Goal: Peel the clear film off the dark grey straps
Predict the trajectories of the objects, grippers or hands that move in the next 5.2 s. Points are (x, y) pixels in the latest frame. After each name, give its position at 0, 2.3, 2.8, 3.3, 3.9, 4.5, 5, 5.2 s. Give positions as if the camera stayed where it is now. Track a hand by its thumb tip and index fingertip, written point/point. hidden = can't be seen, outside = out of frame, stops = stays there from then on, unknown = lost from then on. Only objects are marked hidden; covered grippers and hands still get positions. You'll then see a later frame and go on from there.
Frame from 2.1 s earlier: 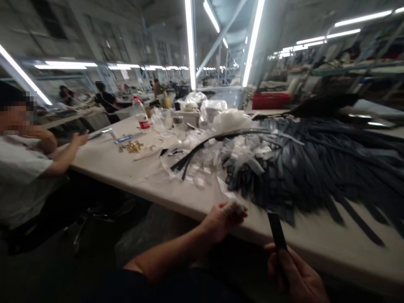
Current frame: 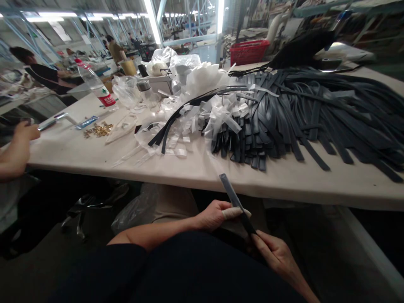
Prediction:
dark grey strap with clear film: (239, 208) (228, 208) (233, 205) (238, 201) (225, 187) (222, 190) (223, 194) (223, 190)
left hand: (245, 212)/(250, 216) (251, 257)/(260, 243) (244, 239)/(259, 219) (253, 219)/(258, 216) (232, 190)/(237, 193) (227, 186)/(233, 191) (224, 184)/(229, 187) (217, 176)/(221, 174)

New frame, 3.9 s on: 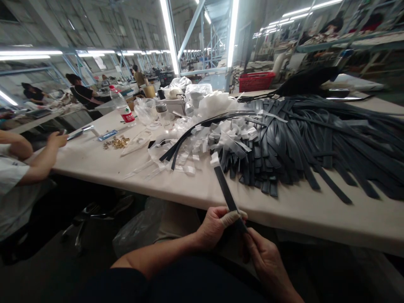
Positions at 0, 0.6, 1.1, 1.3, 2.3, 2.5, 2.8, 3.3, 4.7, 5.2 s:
dark grey strap with clear film: (234, 210) (230, 214) (231, 218) (231, 213) (226, 217) (221, 219) (216, 224) (219, 207) (390, 204) (277, 200)
left hand: (241, 216)/(246, 219) (235, 210)/(241, 215) (233, 208)/(238, 211) (226, 198)/(229, 196) (214, 191)/(220, 192) (209, 185)/(216, 188) (209, 185)/(216, 188) (217, 194)/(225, 197) (285, 278)/(291, 264) (181, 163)/(199, 165)
right hand: (244, 234)/(240, 245) (236, 230)/(233, 238) (235, 229)/(235, 242) (236, 230)/(235, 242) (235, 232)/(234, 244) (230, 233)/(226, 228) (224, 245)/(212, 217) (217, 211)/(219, 223) outside (362, 229)/(362, 228)

